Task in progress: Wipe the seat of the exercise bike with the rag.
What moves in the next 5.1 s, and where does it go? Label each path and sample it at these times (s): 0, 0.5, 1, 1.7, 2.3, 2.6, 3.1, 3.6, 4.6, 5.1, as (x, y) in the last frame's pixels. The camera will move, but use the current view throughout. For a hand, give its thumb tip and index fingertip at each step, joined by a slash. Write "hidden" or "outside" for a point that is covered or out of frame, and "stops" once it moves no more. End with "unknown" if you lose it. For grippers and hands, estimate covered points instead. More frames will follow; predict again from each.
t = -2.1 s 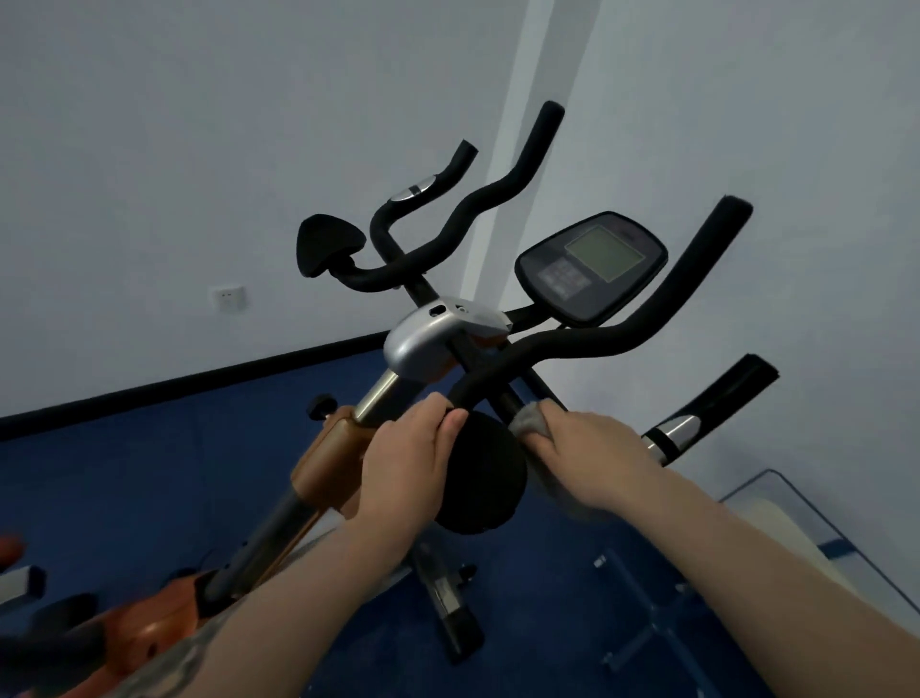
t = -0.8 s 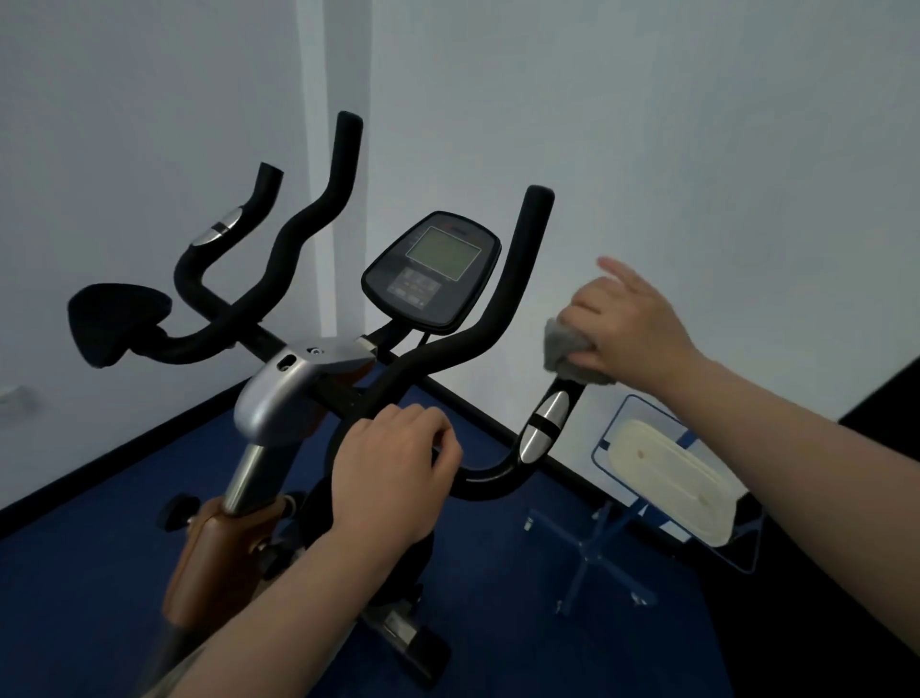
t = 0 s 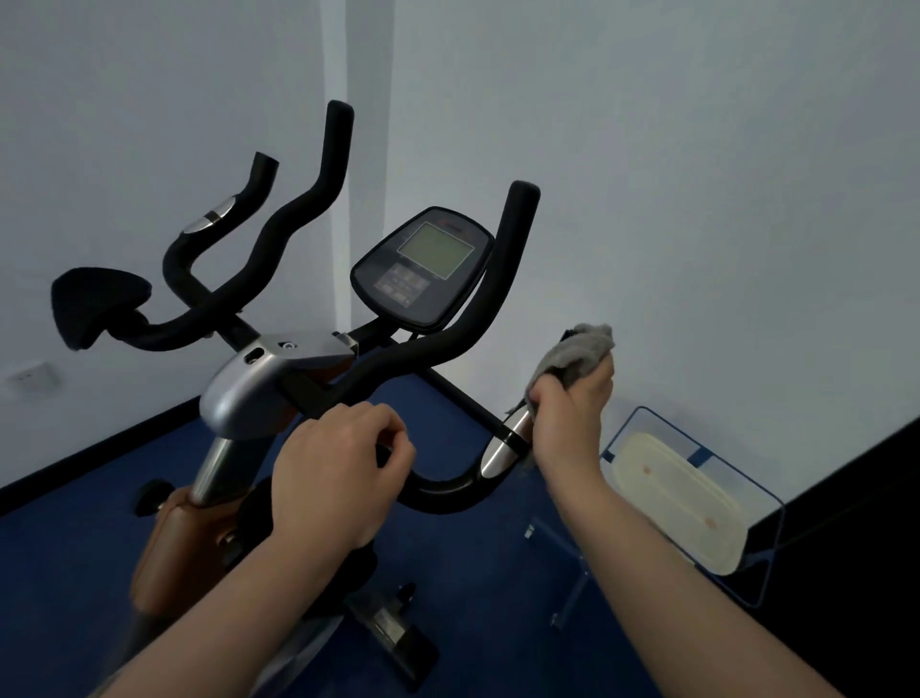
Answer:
gray rag: (572, 360) (574, 357) (565, 350) (528, 382) (479, 444) (430, 460) (389, 467) (364, 433) (529, 366) (550, 356)
left hand: (398, 435)/(398, 446) (395, 439)/(396, 445) (395, 433)/(394, 439) (390, 428)/(390, 437) (388, 424)/(390, 433) (326, 443)/(332, 441) (295, 449)/(310, 457) (299, 456)/(315, 462) (394, 432)/(397, 447) (384, 429)/(388, 443)
right hand: (539, 377)/(593, 332) (554, 351)/(593, 327) (537, 371)/(531, 348) (492, 410)/(493, 395) (455, 463)/(465, 452) (396, 472)/(428, 484) (354, 453)/(378, 431) (338, 443)/(364, 424) (512, 412)/(513, 392) (535, 314)/(553, 341)

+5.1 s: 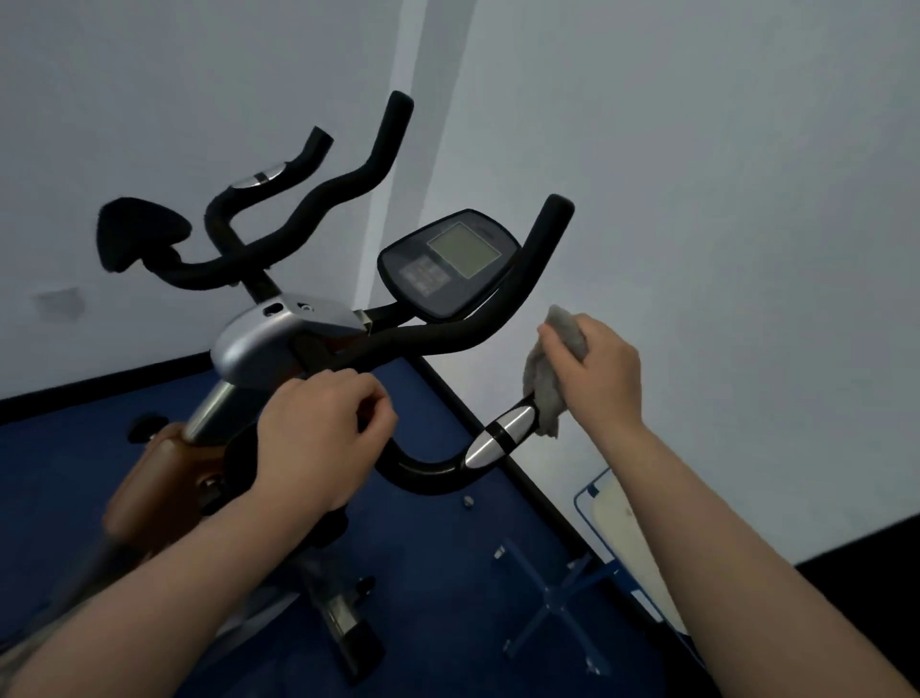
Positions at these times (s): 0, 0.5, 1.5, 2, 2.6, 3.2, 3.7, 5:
gray rag: (553, 366) (542, 375) (373, 435) (362, 419) (405, 466) (412, 552) outside hidden
left hand: (381, 401)/(382, 414) (378, 400)/(379, 414) (300, 410)/(302, 411) (301, 409)/(301, 418) (295, 408)/(298, 420) (252, 527)/(239, 502) outside/(252, 684) outside
right hand: (547, 322)/(559, 352) (564, 327)/(558, 347) (363, 414)/(383, 417) (351, 419)/(362, 412) (399, 492)/(389, 434) (431, 546)/(402, 510) (298, 664)/(205, 691) unknown

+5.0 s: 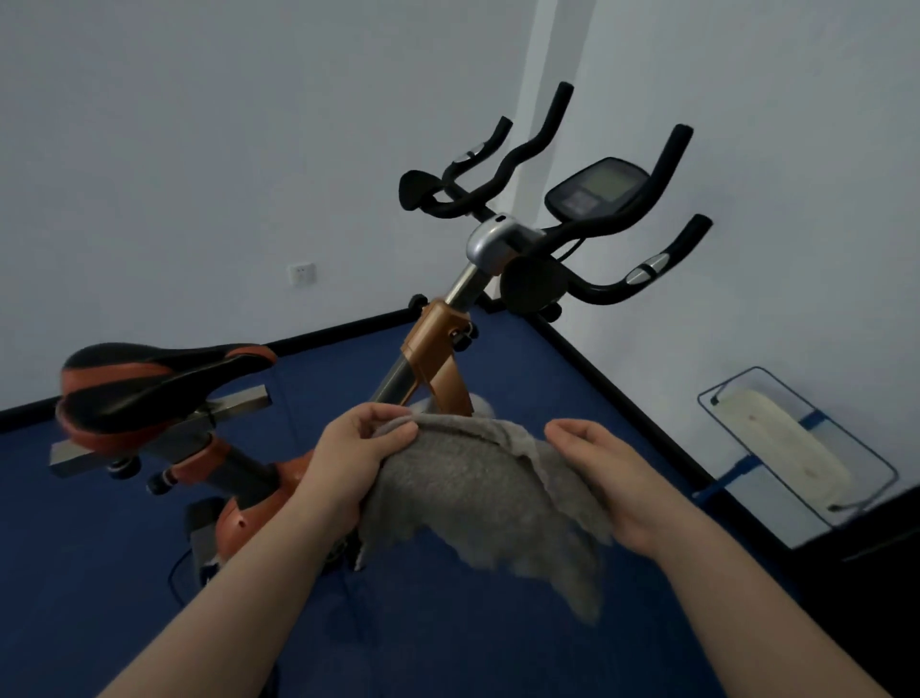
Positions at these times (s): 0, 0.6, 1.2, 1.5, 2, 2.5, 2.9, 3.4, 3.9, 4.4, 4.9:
gray rag: (486, 496) (464, 536) (462, 528) (471, 557) (470, 567) (429, 637) (299, 677) outside (168, 541) (116, 409) (89, 396)
left hand: (417, 424)/(414, 411) (388, 469)/(385, 459) (391, 486)/(401, 470) (443, 512)/(441, 511) (436, 552)/(420, 576) (377, 595)/(380, 621) outside/(279, 668) outside/(14, 697) (37, 548)/(47, 540) (40, 414)/(50, 402) (57, 381)/(58, 370)
right hand: (536, 434)/(537, 423) (555, 467)/(526, 485) (527, 522)/(541, 492) (533, 519)/(545, 500) (522, 508)/(534, 515) (435, 555)/(424, 560) (303, 595)/(293, 606) (42, 694)/(63, 647) (159, 498)/(180, 486) (117, 388)/(130, 374) (62, 397)/(101, 377)

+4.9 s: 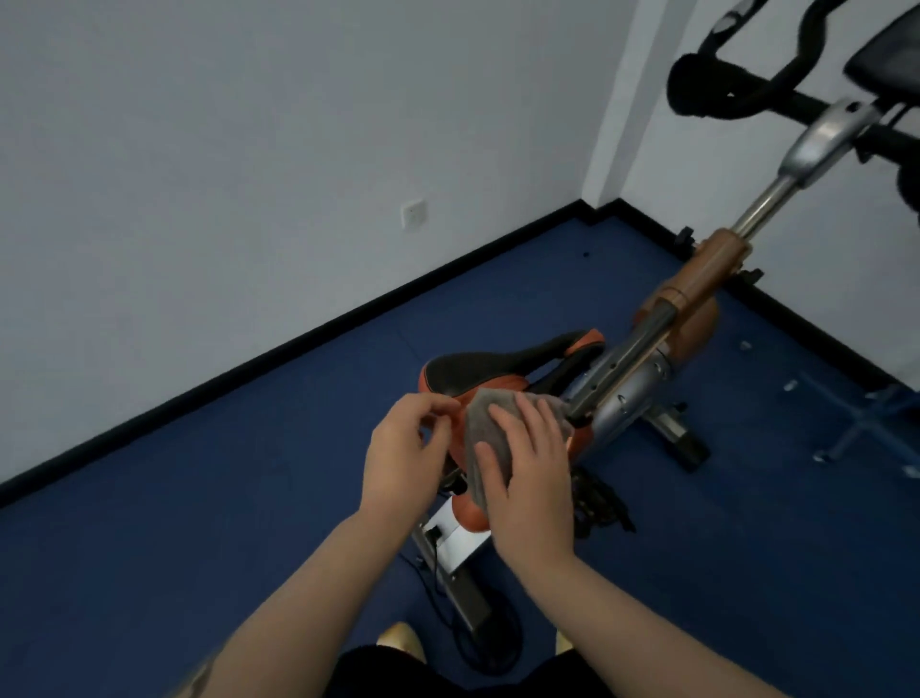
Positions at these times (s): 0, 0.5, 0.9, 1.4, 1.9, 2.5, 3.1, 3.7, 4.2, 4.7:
gray rag: (499, 432) (506, 411) (520, 411) (540, 390) (572, 345) (532, 357) (450, 385) (430, 401) (445, 423) (428, 399)
left hand: (446, 417)/(464, 408) (461, 428)/(471, 414) (470, 430)/(484, 415) (472, 419)/(486, 409) (476, 409)/(491, 404) (473, 413)/(450, 413) (469, 413)/(431, 430) (532, 430)/(469, 429) (522, 431)/(485, 420) (531, 432)/(487, 421)
right hand: (480, 441)/(489, 405) (500, 397)/(523, 362) (510, 407)/(550, 377) (534, 379)/(582, 372) (546, 346)/(542, 324) (520, 335)/(519, 341) (441, 372)/(414, 363) (401, 395)/(408, 408) (407, 427)/(422, 433) (402, 389)/(403, 399)

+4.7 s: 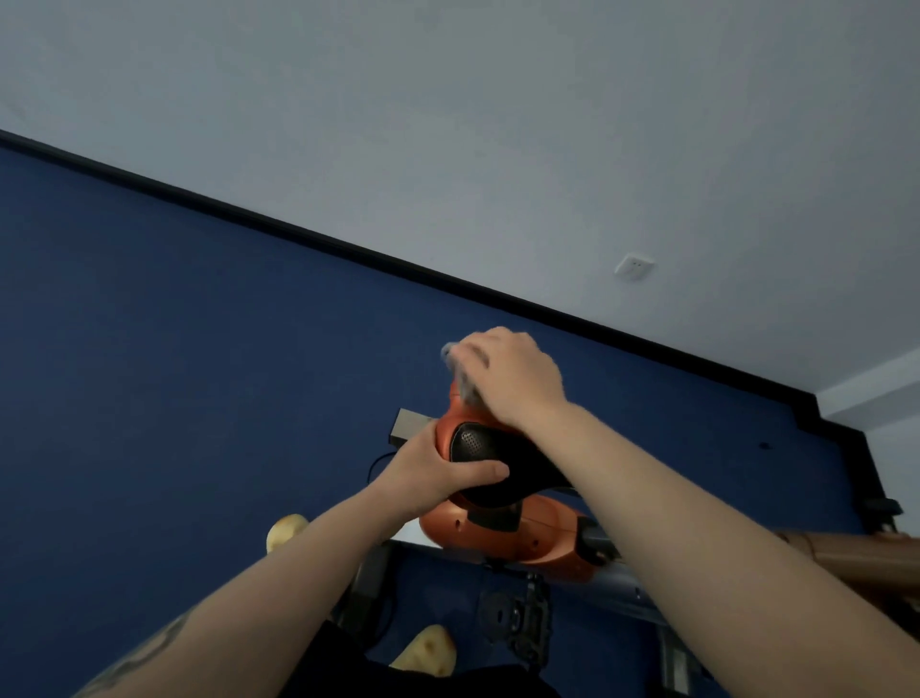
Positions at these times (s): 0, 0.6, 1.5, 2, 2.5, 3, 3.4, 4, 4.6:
gray rag: (469, 373) (560, 406) (525, 383) (526, 388) (565, 421) (563, 415) (626, 456) (514, 447) (562, 466)
left hand: (510, 477)/(492, 436) (504, 469)/(469, 371) (459, 371)/(485, 354) (466, 365)/(488, 355) (533, 350)/(552, 354) (551, 366)/(552, 378) (548, 366)/(554, 383) (532, 357)/(548, 370) (526, 357)/(541, 369)
right hand: (455, 342)/(454, 356) (572, 383)/(571, 379) (510, 380)/(523, 354) (526, 372)/(538, 374) (579, 384)/(578, 412) (567, 398)/(567, 406) (626, 448)/(676, 469) (504, 415)/(577, 468) (562, 437)/(596, 485)

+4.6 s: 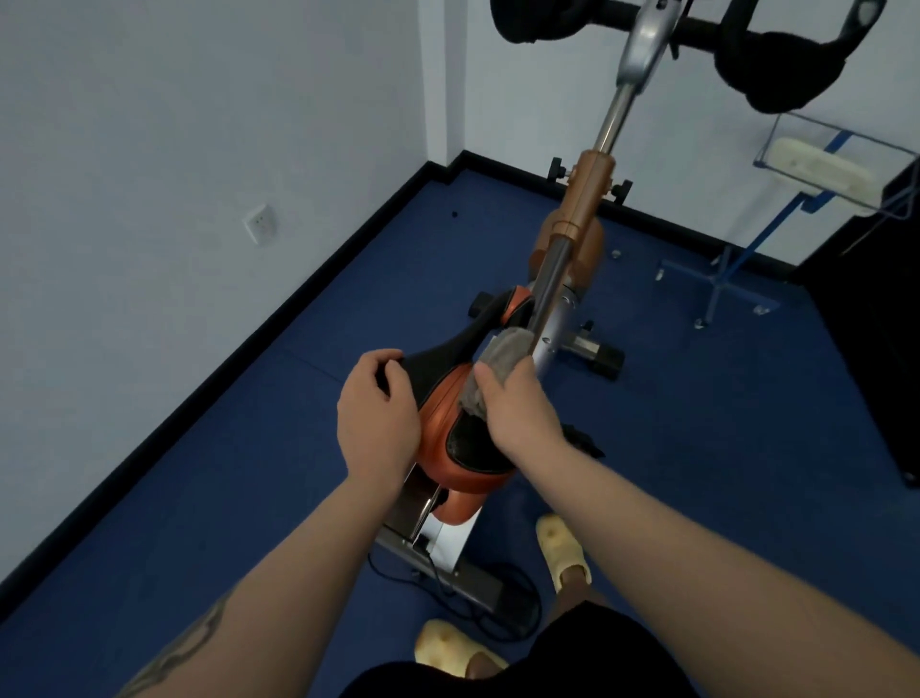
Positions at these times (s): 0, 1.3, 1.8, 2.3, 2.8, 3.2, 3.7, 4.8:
gray rag: (497, 368) (478, 395) (497, 366) (487, 408) (473, 415) (499, 366) (499, 307) (438, 358)
left hand: (387, 364)/(403, 353) (386, 363)/(404, 353) (388, 365)/(404, 353) (387, 364)/(403, 353) (386, 365)/(404, 355) (385, 366)/(403, 355) (381, 368)/(400, 353) (419, 410)/(363, 400)
right hand: (478, 358)/(515, 347) (455, 390)/(518, 345) (477, 360)/(531, 331) (460, 413)/(514, 363) (444, 424)/(505, 362) (475, 357)/(511, 358) (495, 292)/(498, 273) (416, 346)/(421, 363)

